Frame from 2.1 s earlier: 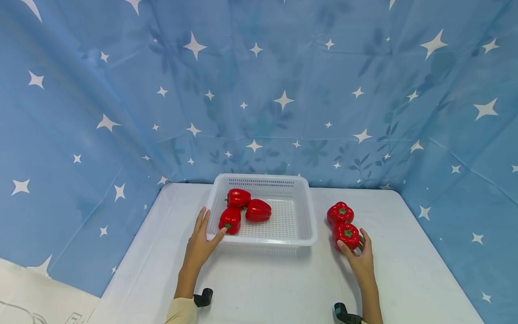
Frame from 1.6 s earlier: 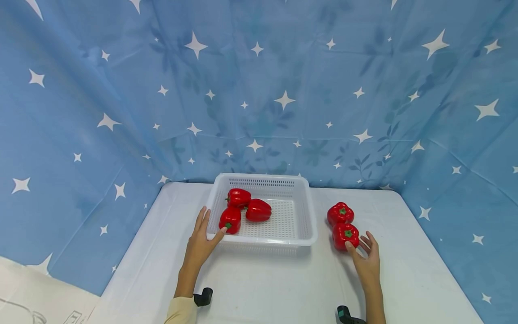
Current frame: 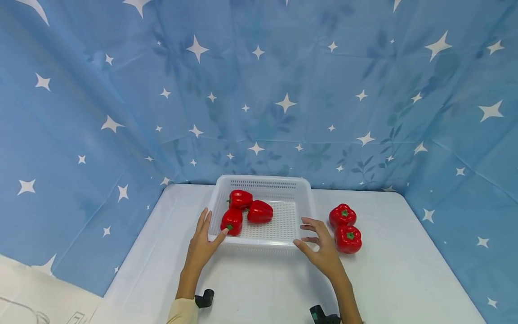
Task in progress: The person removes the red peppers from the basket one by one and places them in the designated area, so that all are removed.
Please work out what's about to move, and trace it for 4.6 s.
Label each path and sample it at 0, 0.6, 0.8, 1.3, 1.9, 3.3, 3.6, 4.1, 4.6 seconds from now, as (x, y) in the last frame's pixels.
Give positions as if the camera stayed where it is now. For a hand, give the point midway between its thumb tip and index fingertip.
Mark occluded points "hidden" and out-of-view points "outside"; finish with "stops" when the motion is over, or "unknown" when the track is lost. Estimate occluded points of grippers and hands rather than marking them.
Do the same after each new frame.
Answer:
right hand: (302, 232) (285, 219) (285, 215) (276, 207) (269, 202) (264, 212) stops

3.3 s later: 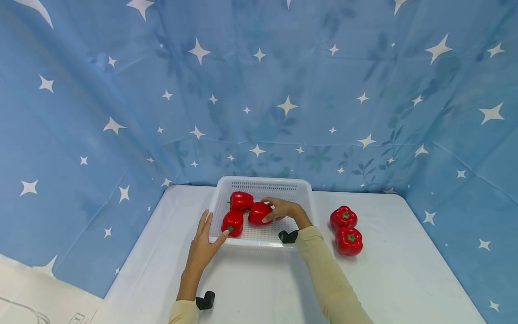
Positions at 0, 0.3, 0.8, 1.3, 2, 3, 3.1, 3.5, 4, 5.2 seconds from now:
red bell pepper: (261, 213) (260, 213) (260, 213) (261, 212) (264, 211) (269, 195) (269, 195) (274, 191) (285, 195) (310, 214)
right hand: (265, 213) (264, 213) (264, 213) (265, 212) (269, 211) (275, 195) (276, 194) (283, 191) (295, 195) (319, 218)

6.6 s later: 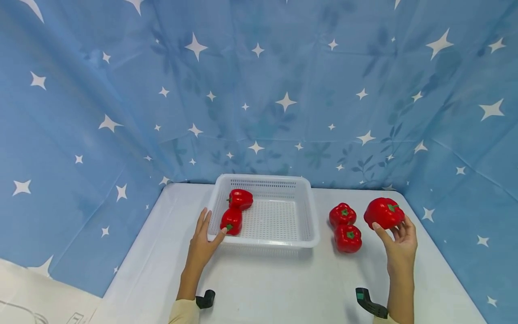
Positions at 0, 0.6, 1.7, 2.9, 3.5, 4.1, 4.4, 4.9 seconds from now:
red bell pepper: (384, 214) (380, 226) (371, 221) stops
right hand: (393, 218) (391, 229) (381, 227) (378, 227) (378, 229) (387, 237) (387, 249) (349, 270)

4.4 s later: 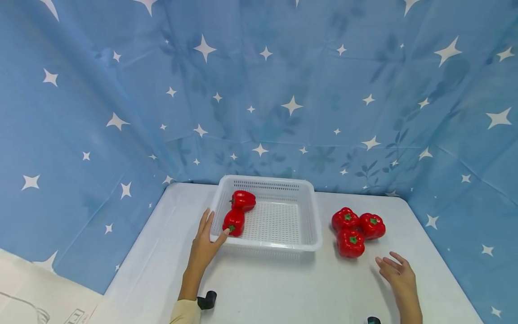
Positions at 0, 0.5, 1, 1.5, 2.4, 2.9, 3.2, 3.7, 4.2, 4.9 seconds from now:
right hand: (390, 255) (352, 275) (311, 257) (294, 235) (272, 218) (258, 212) (254, 212) (255, 203) (250, 199) (248, 201)

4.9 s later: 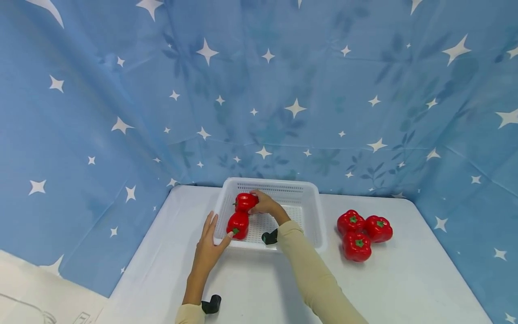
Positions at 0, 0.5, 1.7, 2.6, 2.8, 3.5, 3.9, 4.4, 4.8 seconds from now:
red bell pepper: (247, 202) (247, 203) (250, 202) (253, 196) (255, 192) (261, 188) (264, 191) (273, 190) (281, 194)
right hand: (252, 203) (253, 205) (255, 203) (260, 194) (261, 189) (269, 186) (272, 185) (281, 183) (291, 190)

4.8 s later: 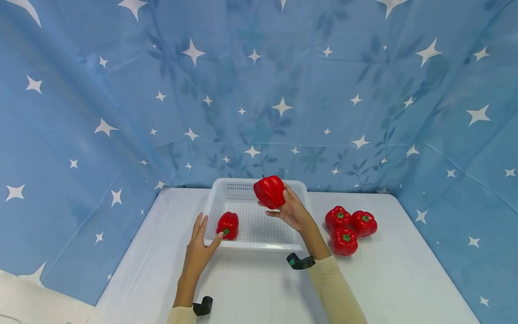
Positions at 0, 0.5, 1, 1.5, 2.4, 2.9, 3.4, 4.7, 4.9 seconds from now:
red bell pepper: (270, 192) (284, 208) (301, 216) (312, 235) (393, 244) (390, 252) (380, 251) (372, 246) (371, 246)
right hand: (280, 188) (289, 205) (309, 213) (320, 233) (404, 243) (404, 251) (391, 251) (381, 248) (381, 248)

